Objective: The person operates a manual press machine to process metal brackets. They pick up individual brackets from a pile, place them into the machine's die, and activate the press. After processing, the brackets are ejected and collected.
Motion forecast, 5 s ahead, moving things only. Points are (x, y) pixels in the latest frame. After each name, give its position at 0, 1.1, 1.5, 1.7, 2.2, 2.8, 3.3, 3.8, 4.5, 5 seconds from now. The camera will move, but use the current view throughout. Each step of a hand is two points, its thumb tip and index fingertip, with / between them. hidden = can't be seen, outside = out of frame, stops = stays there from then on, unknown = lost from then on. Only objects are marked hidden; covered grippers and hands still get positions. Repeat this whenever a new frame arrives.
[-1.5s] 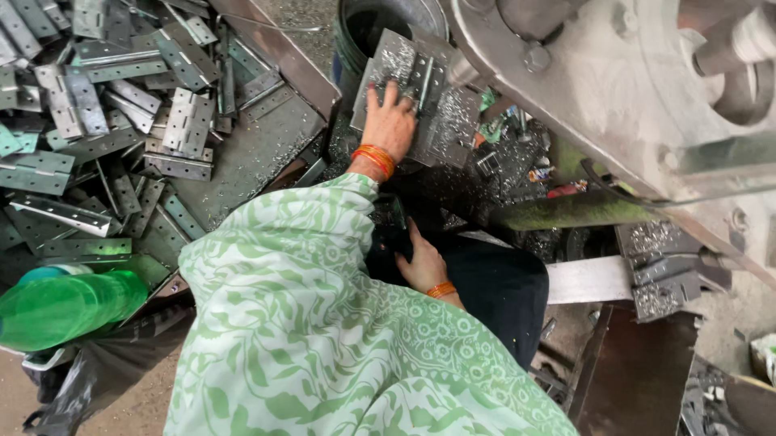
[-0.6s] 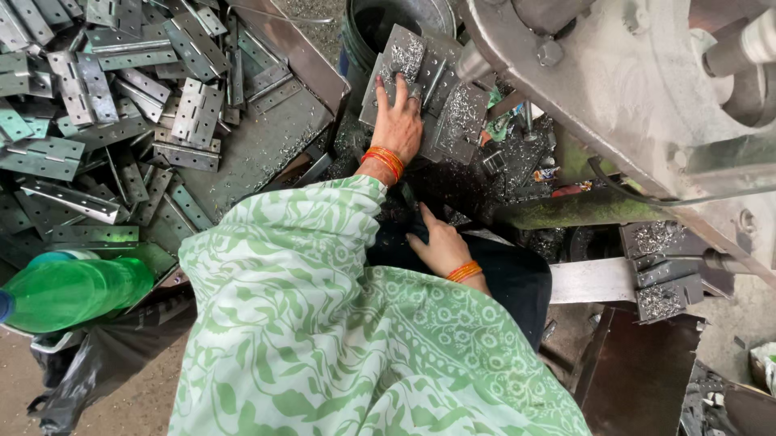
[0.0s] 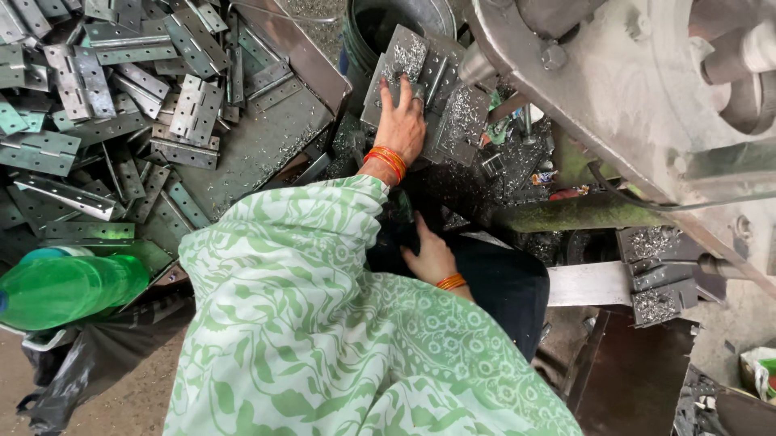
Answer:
steel hinge: (435, 82) (443, 76) (443, 68) stops
steel hinge: (196, 109) (196, 109) (196, 109) (196, 109) (195, 100) (244, 56) (428, 119) (427, 119) (428, 104) (428, 95)
press lever with black handle: (407, 228) (401, 246) (415, 226) (415, 224) (418, 224) (415, 223) (413, 220) (411, 219) (407, 233) (403, 236)
left hand: (418, 129)/(409, 119) (427, 120)/(423, 105) (386, 91)/(380, 71) (292, 70)/(272, 53) (208, 98)/(204, 95) (245, 80)/(227, 44) (413, 128)/(418, 100) (409, 143)/(411, 129) (413, 138)/(411, 126) (412, 126)/(415, 109)
right hand: (404, 246)/(419, 207) (395, 260)/(413, 221) (408, 245)/(421, 207) (408, 239)/(418, 203) (410, 241)/(421, 203) (408, 237)/(420, 199) (407, 238)/(421, 200) (404, 239)/(419, 199) (400, 251)/(418, 211) (396, 252)/(413, 213)

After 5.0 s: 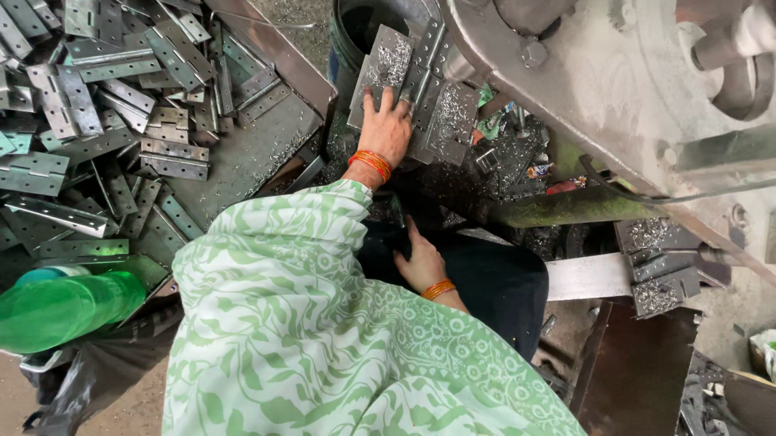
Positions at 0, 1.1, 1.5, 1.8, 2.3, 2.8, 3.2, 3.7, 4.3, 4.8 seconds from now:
steel hinge: (418, 94) (423, 81) (426, 84) (430, 82) (435, 86) (431, 93) (428, 98) (430, 104) (426, 123) (424, 128)
press lever with black handle: (401, 237) (394, 243) (407, 230) (404, 245) (406, 250) (413, 238) (418, 230) (424, 223) (423, 225) (450, 232)
left hand: (404, 126)/(407, 109) (407, 114)/(407, 105) (408, 121)/(411, 105) (412, 119)/(412, 106) (411, 121)/(418, 100) (410, 132)/(409, 118) (407, 140)/(407, 123) (407, 150)/(407, 132) (401, 170)/(402, 153) (397, 163)/(406, 141)
right hand: (395, 253)/(411, 214) (386, 260)/(402, 218) (400, 250)/(415, 210) (396, 264)/(410, 222) (394, 267)/(409, 225) (401, 258)/(416, 218) (404, 250)/(418, 212) (406, 244)/(421, 207) (408, 242)/(422, 205) (430, 224)/(468, 184)

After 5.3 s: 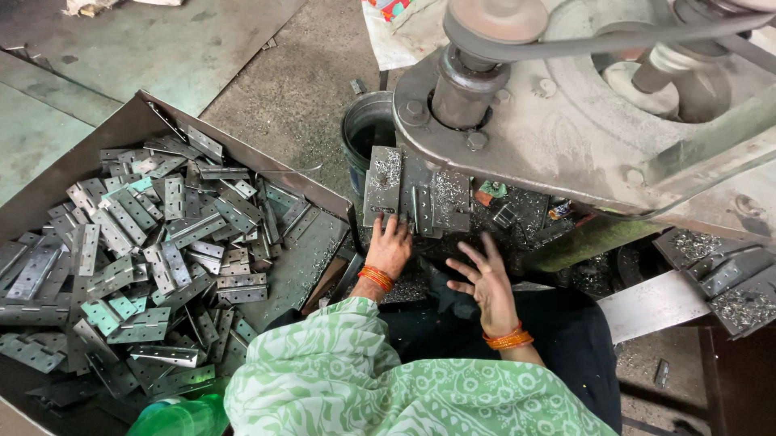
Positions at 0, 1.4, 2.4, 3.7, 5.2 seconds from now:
steel hinge: (415, 211) (396, 216) (365, 225) (372, 214) (376, 215)
press lever with black handle: (456, 298) (432, 275) hidden hidden hidden
left hand: (405, 241)/(404, 230) (387, 225)/(386, 214) (336, 209)/(340, 199) (337, 205)/(337, 198) (340, 202)/(333, 191)
right hand: (487, 263)/(485, 237) (418, 282)/(414, 271) (387, 257)/(393, 242) (394, 248)/(402, 226) (402, 242)/(407, 218)

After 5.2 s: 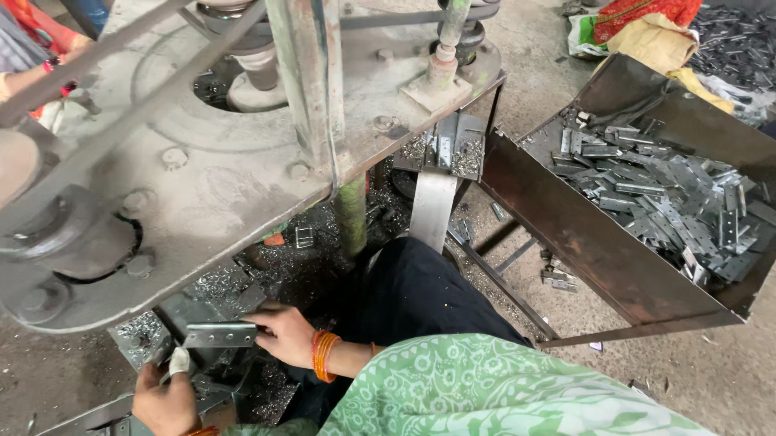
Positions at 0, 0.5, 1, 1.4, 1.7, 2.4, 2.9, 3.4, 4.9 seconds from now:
steel hinge: (221, 335) (236, 320) (228, 318) (229, 310) (232, 310) (229, 292) (229, 285) (224, 277) hidden
press lever with black handle: hidden hidden hidden (301, 347) (303, 345) (314, 346) (335, 351) (337, 352) (305, 345)
left hand: (181, 356)/(165, 352) (246, 362)/(234, 323) (252, 348)/(233, 317) (253, 341)/(245, 324) (257, 330)/(244, 325) (249, 318)/(240, 313) (249, 317)/(243, 311) (239, 307)/(233, 300) (216, 333)/(194, 326)
right hand: (258, 337)/(243, 317) (272, 336)/(259, 326) (271, 321)/(249, 308) (315, 368)/(292, 339) (318, 369)/(293, 332) (324, 366)/(308, 321) (352, 367)/(334, 328) (352, 367)/(332, 330) (326, 370)/(297, 335)

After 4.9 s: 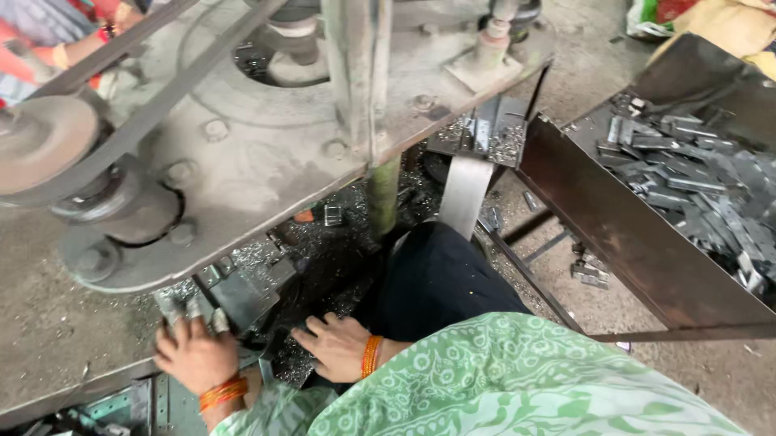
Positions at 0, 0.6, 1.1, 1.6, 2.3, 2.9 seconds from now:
right hand: (323, 365)/(296, 329) (325, 376)/(290, 344) (329, 372)/(293, 347) (328, 367)/(292, 347) outside/(435, 434) outside

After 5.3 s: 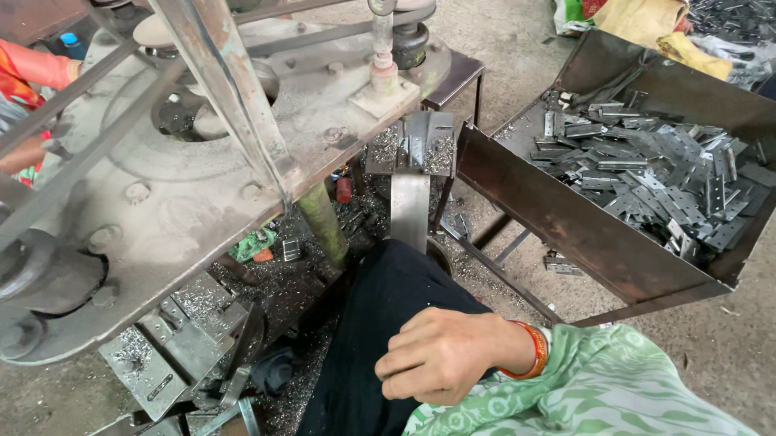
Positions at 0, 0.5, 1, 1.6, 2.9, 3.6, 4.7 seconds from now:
steel hinge: hidden hidden hidden outside (194, 342) (201, 316) (203, 306)
press lever with black handle: (274, 371) (274, 371) (274, 371) (274, 371) (277, 369) (266, 367) (306, 378)
right hand: (407, 387)/(396, 390) (382, 398)/(363, 404) (368, 387)/(347, 394) (381, 385)/(363, 388) (304, 393)/(270, 380) (290, 381)/(263, 347) (338, 381)/(309, 351)

